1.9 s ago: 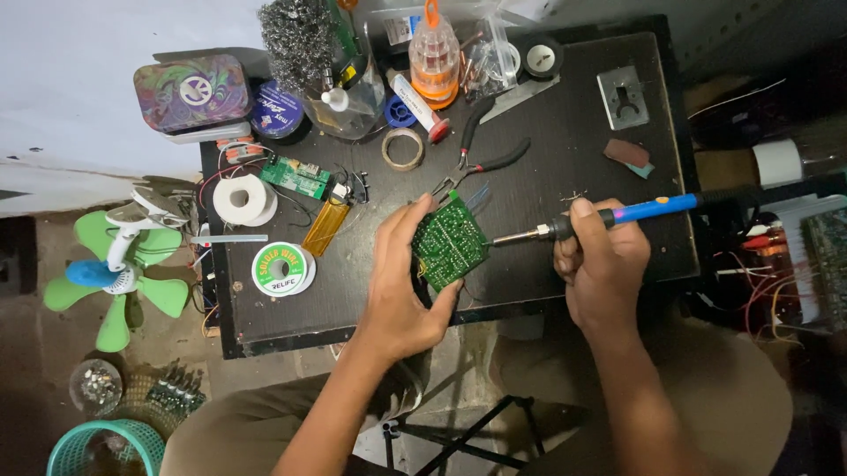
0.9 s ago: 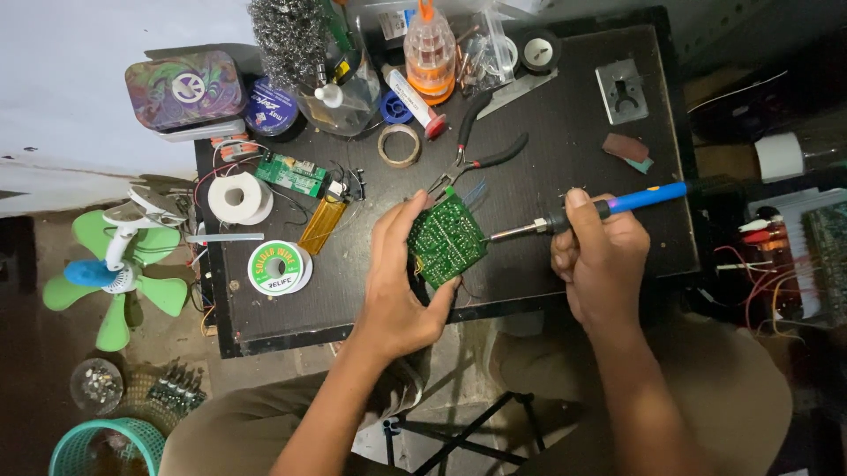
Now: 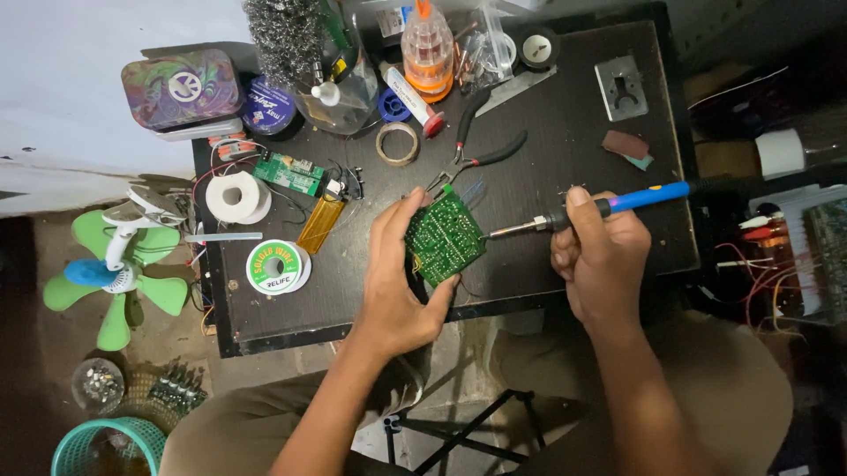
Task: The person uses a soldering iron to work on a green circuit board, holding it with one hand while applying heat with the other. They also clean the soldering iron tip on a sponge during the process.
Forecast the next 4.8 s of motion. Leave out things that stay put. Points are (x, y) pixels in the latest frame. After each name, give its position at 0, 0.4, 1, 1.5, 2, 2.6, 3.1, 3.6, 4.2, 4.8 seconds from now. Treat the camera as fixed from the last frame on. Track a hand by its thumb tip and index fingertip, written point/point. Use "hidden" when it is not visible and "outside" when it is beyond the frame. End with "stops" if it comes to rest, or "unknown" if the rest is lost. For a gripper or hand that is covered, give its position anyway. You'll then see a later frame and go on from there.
blue-handled soldering iron: (589, 212) (588, 211) (599, 225) (516, 271) (512, 283) (542, 286) (554, 287) (557, 287) (564, 287) (564, 287)
small reddish-brown sandpaper piece: (627, 147) (627, 147) (627, 147) (627, 147) (622, 146) (617, 157) (599, 185) (612, 179) (621, 182) (621, 180)
left hand: (452, 275)/(416, 189) (453, 272)/(417, 189) (457, 282)/(413, 215) (513, 271)/(544, 260) (516, 295)/(546, 293) (549, 305)/(570, 302) (570, 299)/(570, 299) (572, 300)/(564, 320) (569, 299)/(585, 306) (559, 294)/(583, 318)
right hand: (574, 189)/(565, 221) (573, 189)/(565, 219) (627, 234)/(603, 195) (511, 354)/(493, 354) (617, 151)/(643, 142) (626, 162)/(641, 158) (609, 188)/(626, 179) (625, 183)/(646, 173) (635, 181)/(654, 173) (635, 178)/(653, 170)

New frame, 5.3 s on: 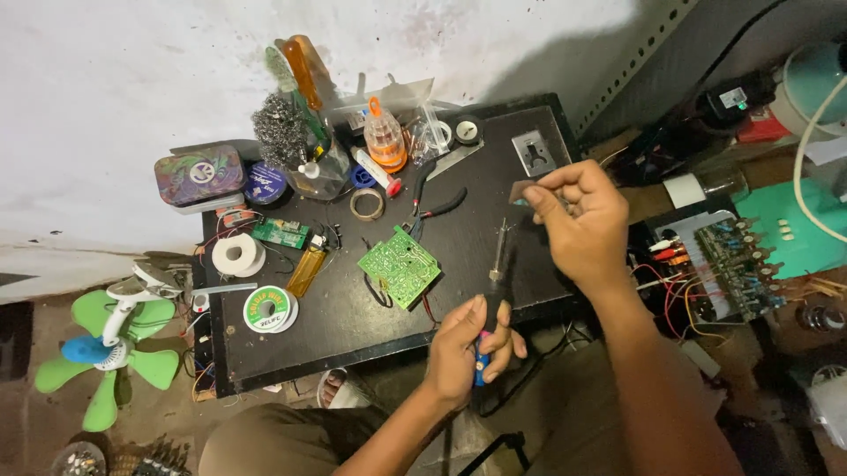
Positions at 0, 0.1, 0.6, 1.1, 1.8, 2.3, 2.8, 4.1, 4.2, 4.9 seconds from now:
blue-handled soldering iron: (491, 301) (490, 301) (488, 301) (487, 303) (464, 257) (481, 277) (536, 229) (514, 241) stops
small reddish-brown sandpaper piece: (523, 193) (515, 211) (517, 196) (508, 208) (531, 220) stops
left hand: (483, 295)/(507, 324) (480, 295)/(506, 324) (479, 296)/(495, 328) (479, 295)/(490, 328) (479, 260)/(482, 255) (487, 301)/(491, 282) (398, 299)/(328, 242) (421, 294)/(383, 242) stops
right hand: (528, 190)/(541, 190) (523, 206)/(534, 200) (526, 192)/(539, 190) (513, 204)/(524, 202) (550, 420)/(538, 427) (535, 296)/(505, 287) (562, 212)/(540, 210) (519, 222)/(517, 232) stops

